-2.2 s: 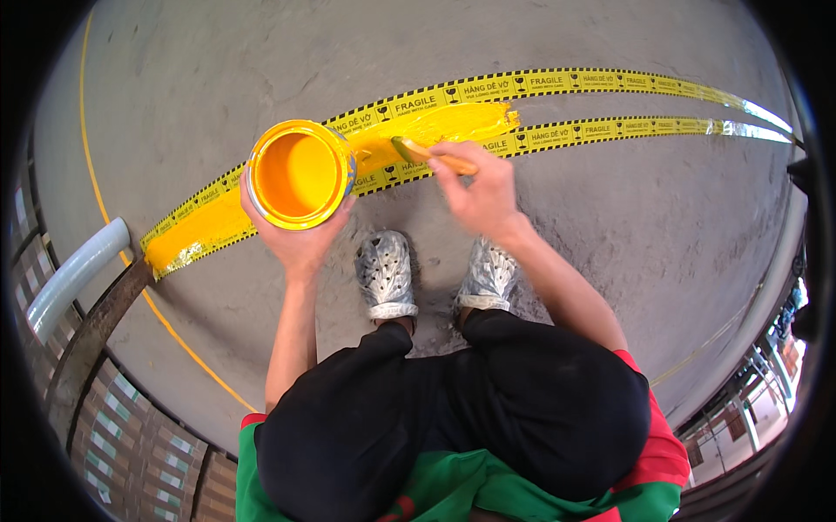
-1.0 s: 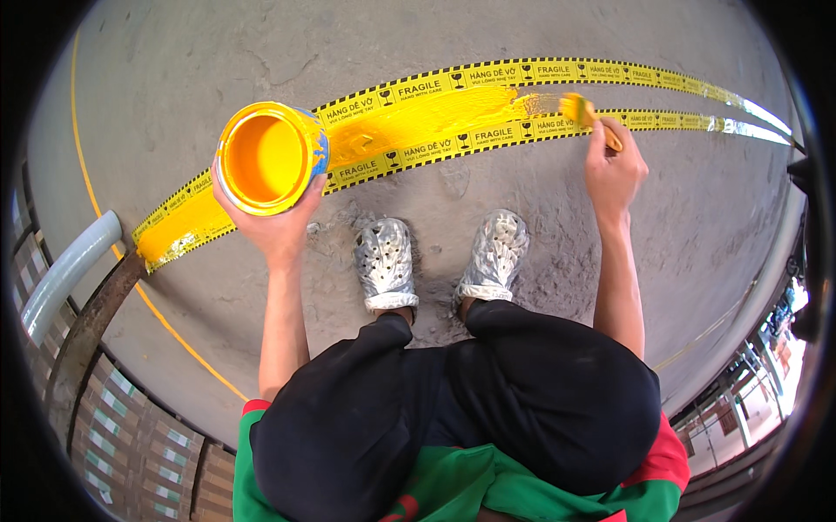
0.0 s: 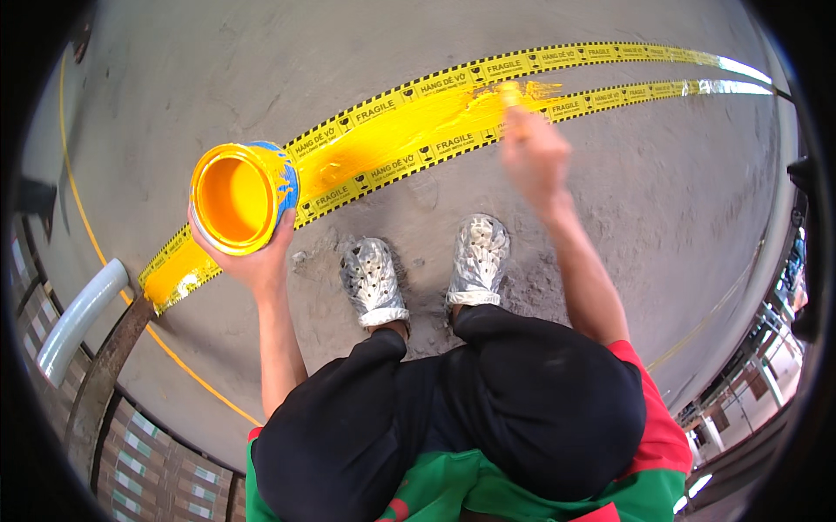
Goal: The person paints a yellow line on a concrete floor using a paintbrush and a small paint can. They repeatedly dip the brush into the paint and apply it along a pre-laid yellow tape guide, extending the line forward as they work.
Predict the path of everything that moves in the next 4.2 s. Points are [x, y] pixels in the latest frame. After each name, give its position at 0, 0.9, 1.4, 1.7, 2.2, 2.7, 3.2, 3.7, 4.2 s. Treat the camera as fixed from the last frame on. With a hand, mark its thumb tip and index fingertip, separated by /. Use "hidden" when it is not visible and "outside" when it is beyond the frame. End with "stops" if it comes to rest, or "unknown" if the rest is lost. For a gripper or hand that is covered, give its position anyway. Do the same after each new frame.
small can of yellow paint: [242, 197] [266, 191] [270, 191] [262, 189] [253, 191] [241, 194] [247, 189] [254, 187] [257, 190]
paintbrush with orange handle: [512, 107] [474, 130] [451, 135] [377, 169] [502, 120] [597, 95] [551, 107] [484, 136] [489, 145]
left hand: [286, 207]/[192, 199] [311, 208]/[213, 185] [314, 209]/[216, 184] [309, 205]/[210, 184] [298, 205]/[203, 188] [286, 206]/[193, 193] [292, 201]/[198, 186] [298, 200]/[202, 182] [300, 203]/[207, 184]
right hand: [509, 121]/[508, 110] [489, 125]/[487, 124] [453, 144]/[459, 144] [385, 173]/[387, 164] [511, 124]/[515, 117] [606, 87]/[605, 91] [561, 104]/[559, 101] [495, 142]/[496, 133] [501, 141]/[495, 141]

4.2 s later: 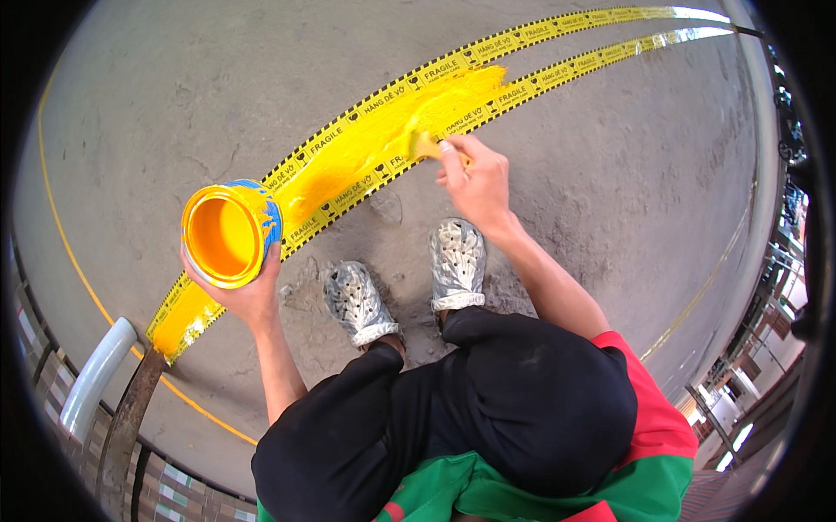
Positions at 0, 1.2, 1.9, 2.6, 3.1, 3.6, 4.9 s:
small can of yellow paint: [230, 235] hidden [230, 232] [230, 233] [230, 234] hidden [236, 214]
paintbrush with orange handle: [438, 150] [462, 125] [445, 138] [434, 147] [452, 133] [516, 95] [485, 96]
right hand: [447, 145]/[444, 145] [461, 126]/[466, 124] [453, 128]/[453, 136] [462, 127]/[452, 133] [475, 120]/[467, 127] [519, 92]/[517, 96] [499, 87]/[498, 95]

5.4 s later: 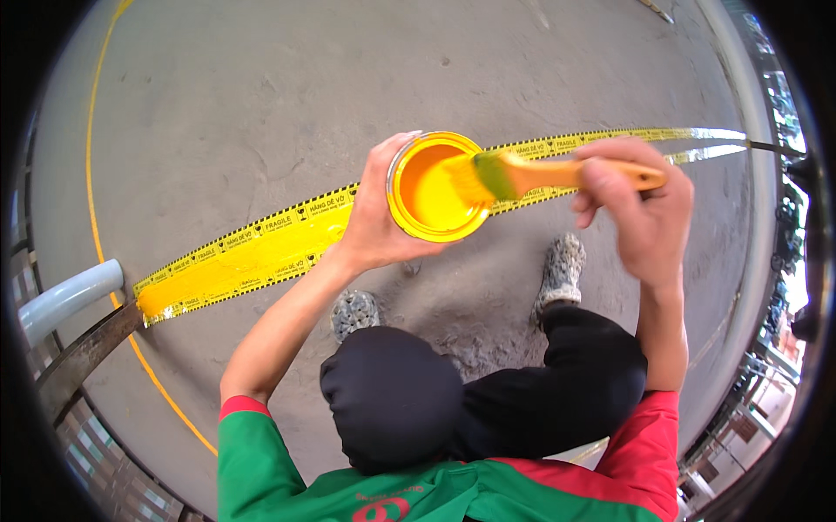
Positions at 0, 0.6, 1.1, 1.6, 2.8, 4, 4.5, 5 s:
small can of yellow paint: [439, 187] [554, 136] [547, 163] [516, 168] [473, 159] [459, 157] hidden hidden
paintbrush with orange handle: [542, 176] [623, 117] [596, 147] [590, 171] [608, 170] [539, 184] [596, 170] [645, 156]
left hand: [451, 231]/[417, 136] [553, 184]/[545, 83] [545, 194]/[541, 125] [521, 195]/[502, 139] [493, 187]/[444, 133] [479, 183]/[432, 132] unknown
right hand: [593, 164]/[581, 155] [624, 120]/[618, 104] [600, 149]/[597, 142] [619, 167]/[608, 165] [601, 172]/[601, 167] [549, 186]/[545, 182] [593, 185]/[592, 177] [643, 154]/[643, 150]

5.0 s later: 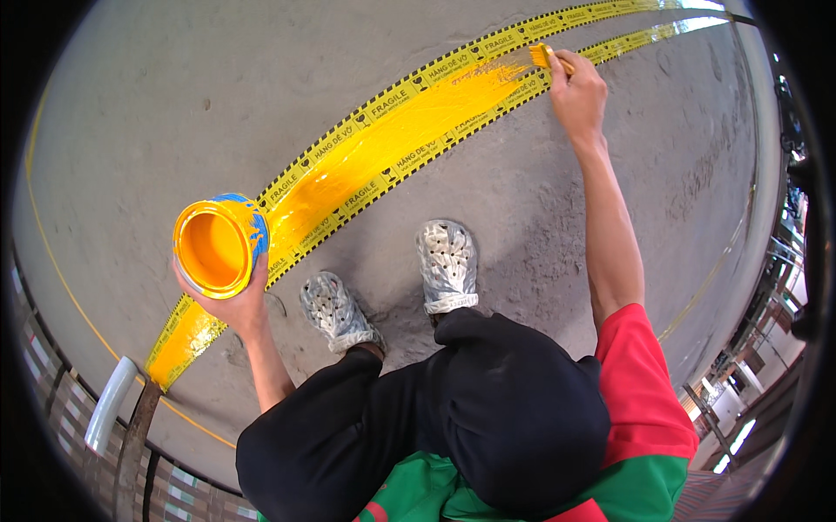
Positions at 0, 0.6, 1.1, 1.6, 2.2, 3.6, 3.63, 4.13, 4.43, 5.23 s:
small can of yellow paint: hidden [217, 248] [215, 248] [220, 246] [218, 247] [218, 253] [218, 251] [211, 257] [229, 234] [238, 184]
paintbrush with orange handle: [551, 60] [561, 60] [449, 123] [424, 140] [490, 84] [473, 93] [446, 108] [457, 112] [494, 83] [300, 82]
right hand: [543, 58]/[545, 51] [565, 55]/[565, 54] [477, 110]/[469, 112] [446, 149]/[439, 139] [480, 103]/[480, 94] [474, 109]/[473, 96] [437, 139]/[431, 122] [479, 102]/[474, 98] [482, 78]/[489, 72] outside

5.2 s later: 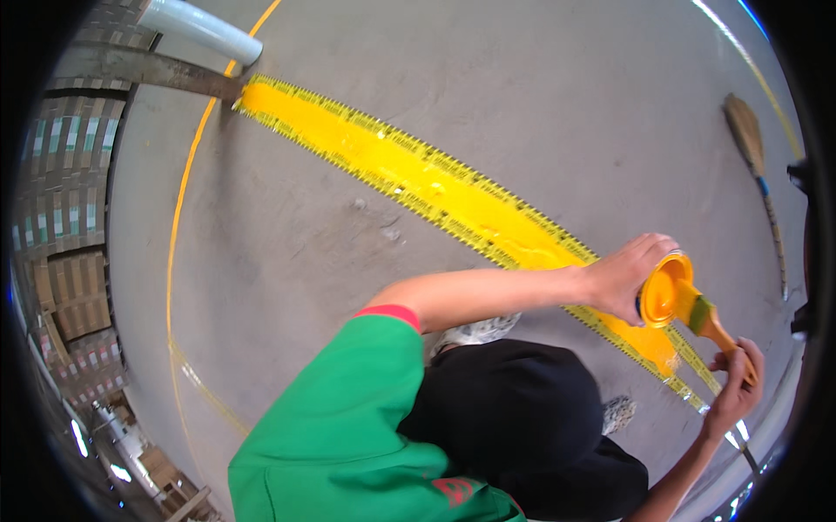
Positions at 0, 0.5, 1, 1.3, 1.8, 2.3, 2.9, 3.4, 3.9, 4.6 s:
small can of yellow paint: [664, 290] [712, 330] [730, 350] [699, 364] [673, 351] [671, 331] [672, 328] [671, 324] [669, 322] hidden
paintbrush with orange handle: [709, 326] [742, 359] [750, 375] [713, 389] [681, 392] [688, 379] [697, 389] [683, 382] [672, 376] [687, 394]
left hand: [651, 322]/[678, 252] [686, 350]/[736, 301] [706, 368]/[751, 327] [679, 378]/[719, 344] [657, 365]/[689, 331] [654, 355]/[685, 305] [656, 348]/[687, 305] [656, 344]/[687, 300] [653, 341]/[685, 297] unknown
right hand: [739, 353]/[739, 339] [739, 362]/[745, 355] [746, 380]/[752, 376] [719, 398]/[719, 391] [687, 405]/[686, 400] [683, 381]/[688, 378] [694, 388]/[696, 386] [684, 379]/[681, 378] [673, 379]/[670, 377] [690, 396]/[690, 393]

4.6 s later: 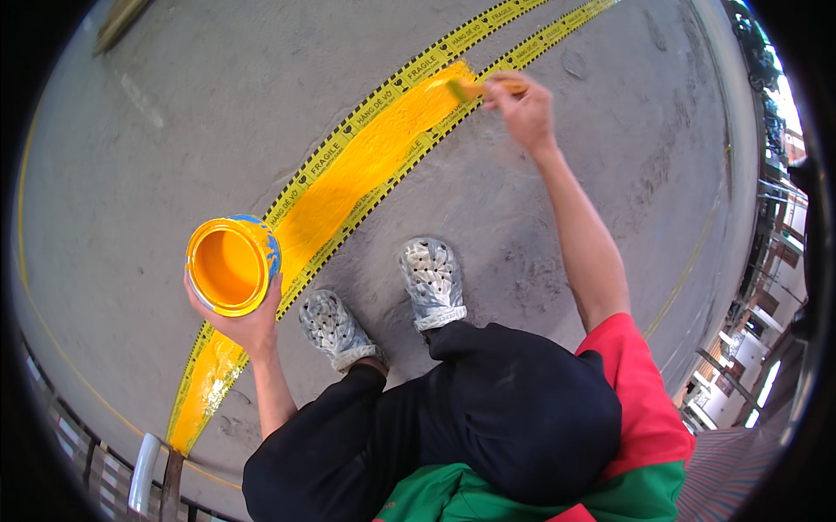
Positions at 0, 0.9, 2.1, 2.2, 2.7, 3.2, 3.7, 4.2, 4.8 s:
small can of yellow paint: hidden [231, 268] [214, 271] [212, 272] [207, 246] [174, 219] [167, 108] outside outside
paintbrush with orange handle: [483, 89] [515, 52] [312, 250] [360, 195] [388, 153] [461, 86] [495, 40] [469, 57] [471, 65]
right hand: [488, 84]/[486, 78] [507, 48]/[506, 44] [315, 258]/[311, 247] [359, 199]/[363, 196] [395, 160]/[394, 151] [478, 85]/[473, 77] [500, 26]/[500, 17] [480, 39]/[471, 38] [486, 44]/[479, 43]

